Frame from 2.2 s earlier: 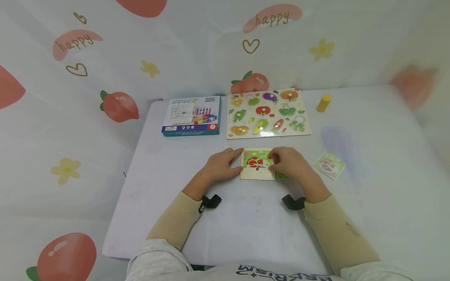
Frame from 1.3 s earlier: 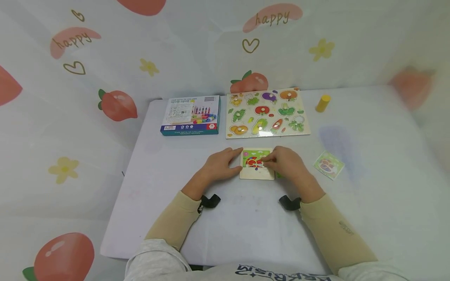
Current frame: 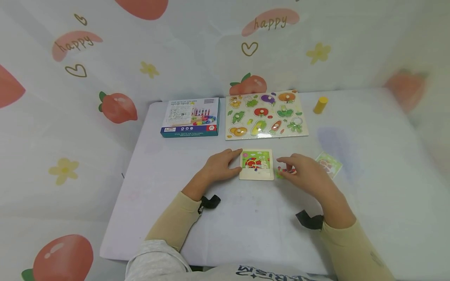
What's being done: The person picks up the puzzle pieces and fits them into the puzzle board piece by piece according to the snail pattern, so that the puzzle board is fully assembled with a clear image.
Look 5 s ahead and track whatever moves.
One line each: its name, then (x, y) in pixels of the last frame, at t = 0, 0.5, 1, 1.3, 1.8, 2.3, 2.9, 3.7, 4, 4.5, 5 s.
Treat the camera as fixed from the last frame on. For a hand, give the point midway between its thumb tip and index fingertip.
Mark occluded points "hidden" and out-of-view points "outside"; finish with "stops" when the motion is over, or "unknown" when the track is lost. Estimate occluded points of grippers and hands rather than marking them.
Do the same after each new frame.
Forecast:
green corner puzzle piece with red shell edge: (279, 173) (279, 173) (281, 173) (281, 169) (290, 157) (291, 144) (280, 143) (253, 157) (249, 161) (248, 169) (248, 172)
right hand: (277, 169) (280, 175) (279, 174) (279, 171) (289, 159) (290, 146) (277, 145) (252, 159) (250, 163) (247, 171) (245, 175)

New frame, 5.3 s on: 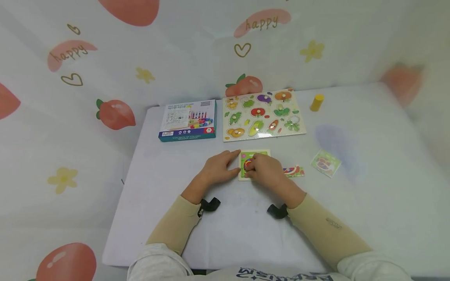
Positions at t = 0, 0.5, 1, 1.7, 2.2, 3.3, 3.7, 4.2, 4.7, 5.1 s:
right hand: (244, 176) (244, 177) (243, 177) (240, 169) (251, 165) (291, 148) (291, 150) (292, 160) (289, 169) (289, 173)

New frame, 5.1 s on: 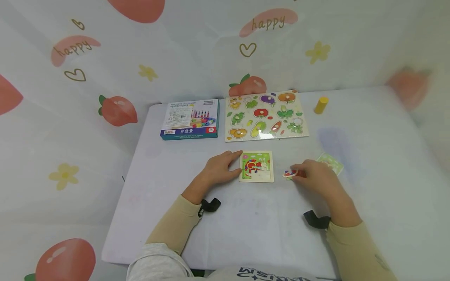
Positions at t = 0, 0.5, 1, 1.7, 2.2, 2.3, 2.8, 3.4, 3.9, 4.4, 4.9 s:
puzzle piece with red and purple shell stripes: (290, 174) (291, 174) (290, 172) (299, 159) (299, 151) (297, 149) (284, 153) (264, 162) (256, 167) (254, 171) (254, 171)
right hand: (291, 175) (292, 177) (292, 176) (301, 163) (301, 155) (300, 154) (286, 157) (266, 164) (258, 169) (256, 174) (256, 175)

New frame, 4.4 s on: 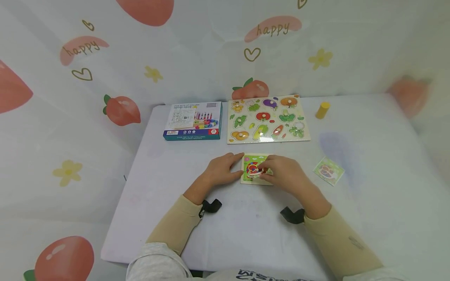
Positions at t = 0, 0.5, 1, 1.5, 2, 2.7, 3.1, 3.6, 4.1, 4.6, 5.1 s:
right hand: (258, 176) (258, 177) (258, 179) (259, 179) (259, 178) (257, 180) (258, 181) (256, 179) (265, 174) (282, 168) (303, 169)

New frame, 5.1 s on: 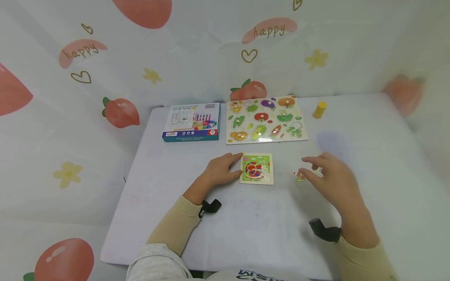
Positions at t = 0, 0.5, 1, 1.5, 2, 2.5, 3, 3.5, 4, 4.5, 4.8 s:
green corner puzzle piece with orange and white patch: (299, 176) (299, 176) (299, 176) (299, 176) (299, 172) (303, 163) (299, 153) (288, 148) (275, 158) (269, 167) (267, 174)
right hand: (301, 168) (304, 174) (301, 178) (302, 179) (304, 175) (306, 168) (301, 157) (290, 152) (277, 162) (271, 172) (269, 178)

